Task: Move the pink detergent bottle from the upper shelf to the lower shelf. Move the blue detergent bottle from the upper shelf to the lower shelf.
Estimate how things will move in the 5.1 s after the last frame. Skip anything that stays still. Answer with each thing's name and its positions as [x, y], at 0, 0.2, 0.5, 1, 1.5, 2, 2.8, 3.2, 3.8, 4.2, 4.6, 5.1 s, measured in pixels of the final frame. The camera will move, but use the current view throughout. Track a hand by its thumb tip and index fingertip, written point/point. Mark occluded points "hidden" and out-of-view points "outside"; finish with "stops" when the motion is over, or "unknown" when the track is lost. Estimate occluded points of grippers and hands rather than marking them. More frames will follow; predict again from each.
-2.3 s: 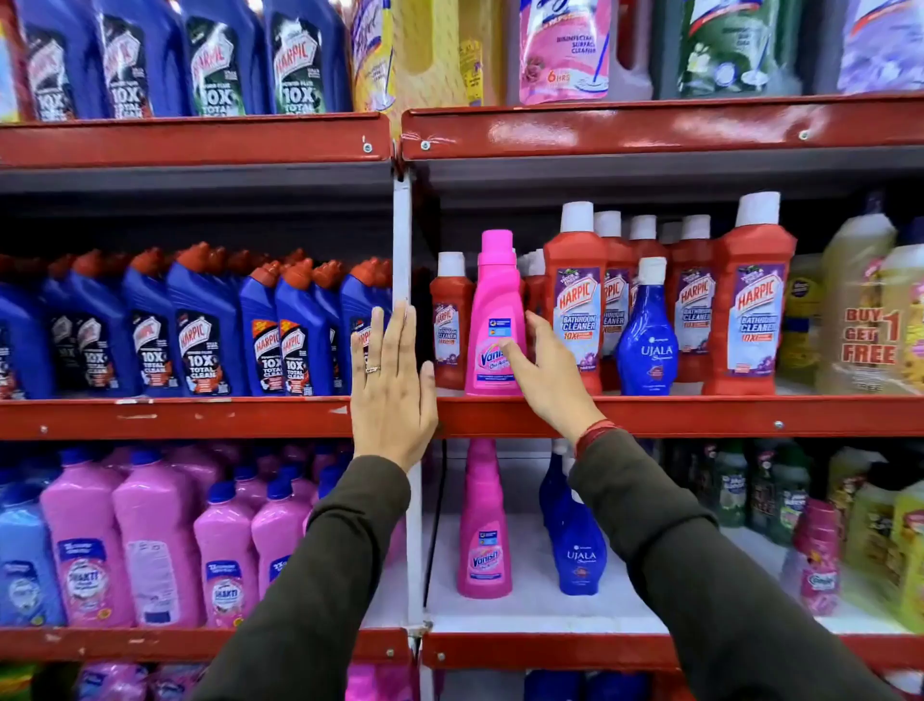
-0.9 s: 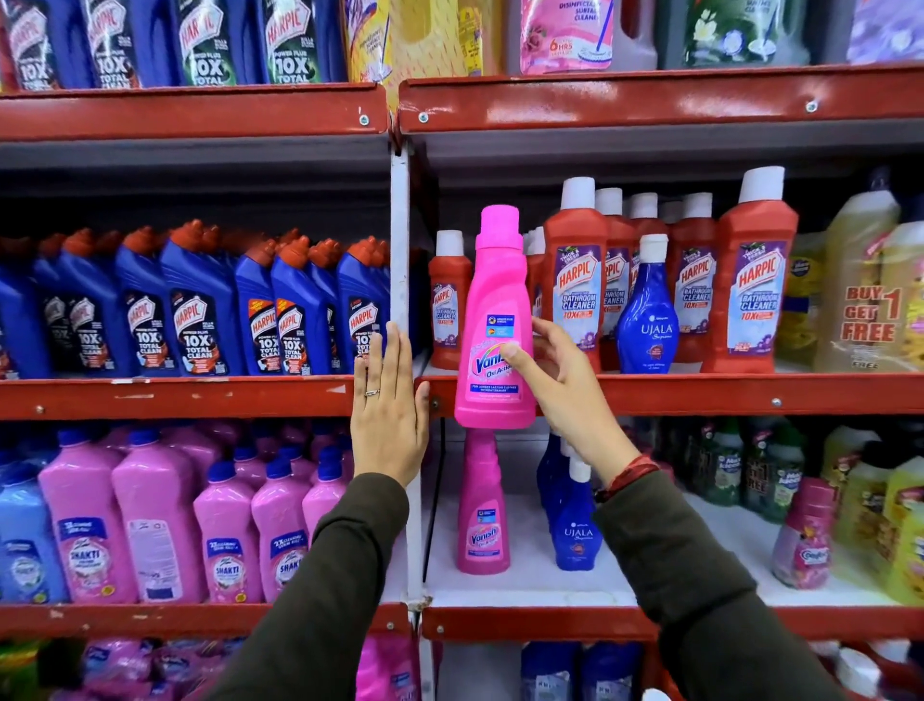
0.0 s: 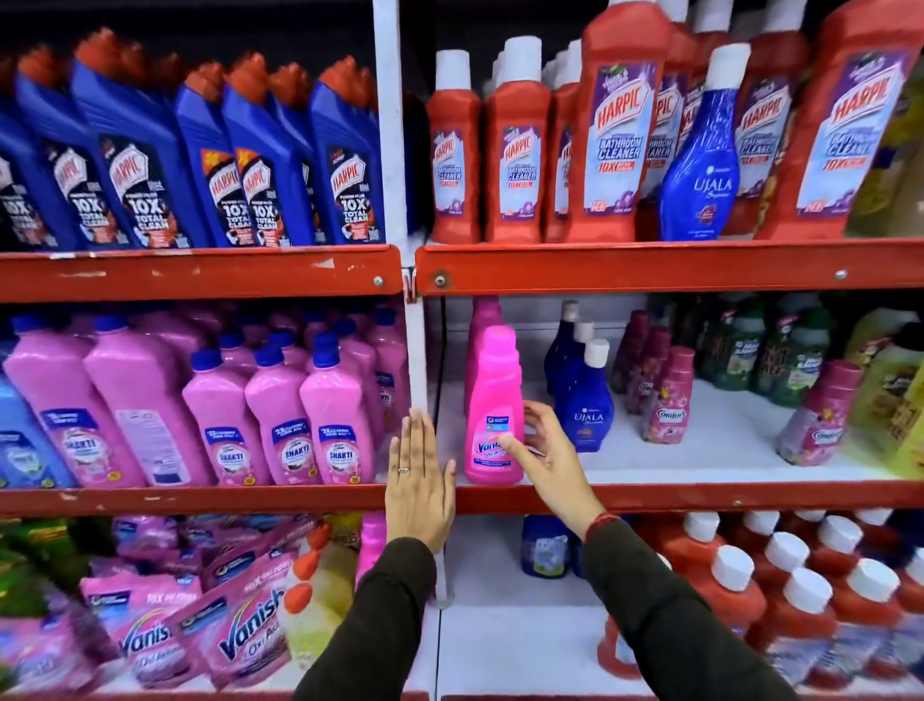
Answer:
blue Ujala detergent bottle: [703, 159] [703, 159] [703, 159] [703, 159] [703, 159] [706, 161] [705, 151] [720, 140] [627, 356] [608, 420] [599, 425] [599, 427]
left hand: [441, 460]/[412, 416] [439, 462]/[413, 422] [440, 466]/[413, 421] [441, 465]/[413, 420] [516, 361]/[490, 304] [583, 229]/[563, 162] [583, 235]/[568, 173] [583, 236]/[569, 172] [542, 347]/[518, 289] [522, 443]/[496, 394] [517, 454]/[494, 411] [516, 455]/[493, 413]
right hand: [501, 437]/[513, 409] [501, 442]/[512, 416] [497, 441]/[507, 412] [535, 432]/[551, 400] [633, 355]/[674, 304] [707, 190]/[749, 135] [737, 149]/[742, 123] [760, 138]/[749, 125] [653, 360]/[649, 331] [625, 430]/[625, 404] [618, 434]/[617, 410] [620, 435]/[619, 410]

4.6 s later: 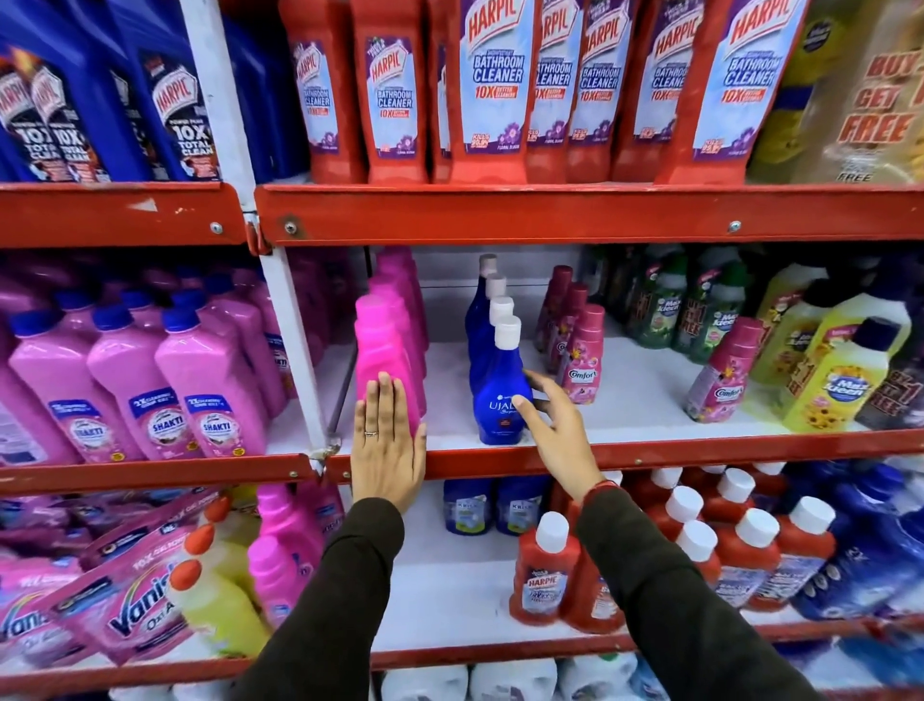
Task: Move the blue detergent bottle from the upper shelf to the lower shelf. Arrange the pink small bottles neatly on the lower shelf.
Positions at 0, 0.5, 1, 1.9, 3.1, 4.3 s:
small pink Comfort bottle: [723, 371] [723, 371] [723, 371] [728, 373] [604, 387] [602, 389]
left hand: [415, 419]/[384, 375] [414, 421]/[382, 378] [480, 422]/[454, 370] [533, 417]/[511, 370] [532, 418]/[511, 370] [579, 375]/[585, 386]
right hand: [519, 397]/[522, 371] [520, 398]/[523, 371] [548, 397]/[552, 371] [720, 375]/[745, 352] [586, 380]/[617, 357] [642, 381]/[602, 388]

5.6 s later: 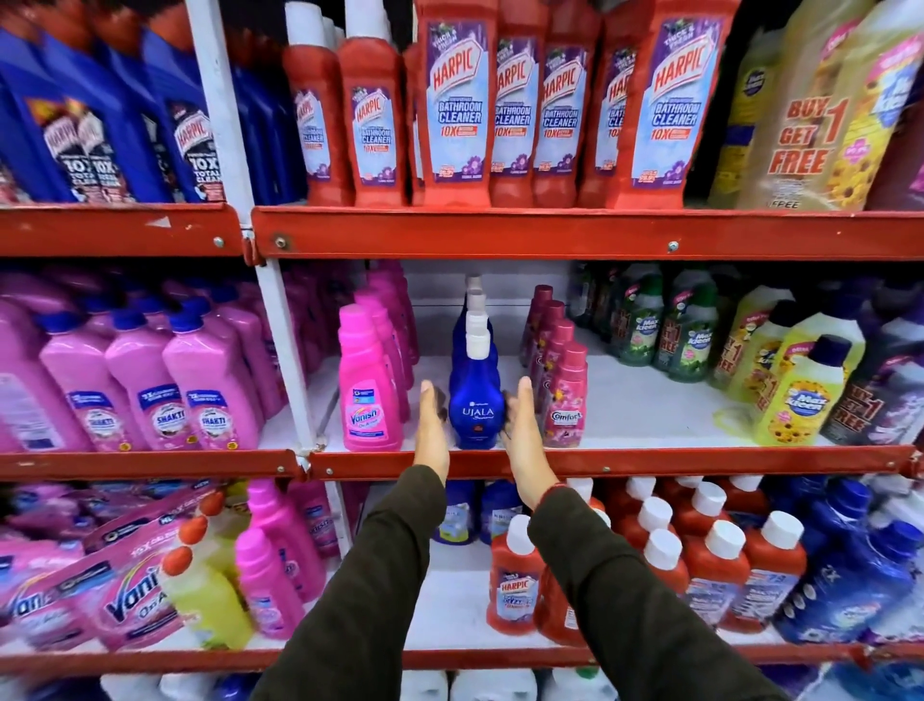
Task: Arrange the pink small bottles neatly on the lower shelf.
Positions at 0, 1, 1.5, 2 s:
left hand: [429, 385]/[446, 384] [442, 385]/[447, 390] [321, 399]/[318, 383] [339, 393]/[371, 401]
right hand: [517, 385]/[484, 391] [531, 387]/[509, 391] [441, 396]/[422, 403] [412, 396]/[396, 408]

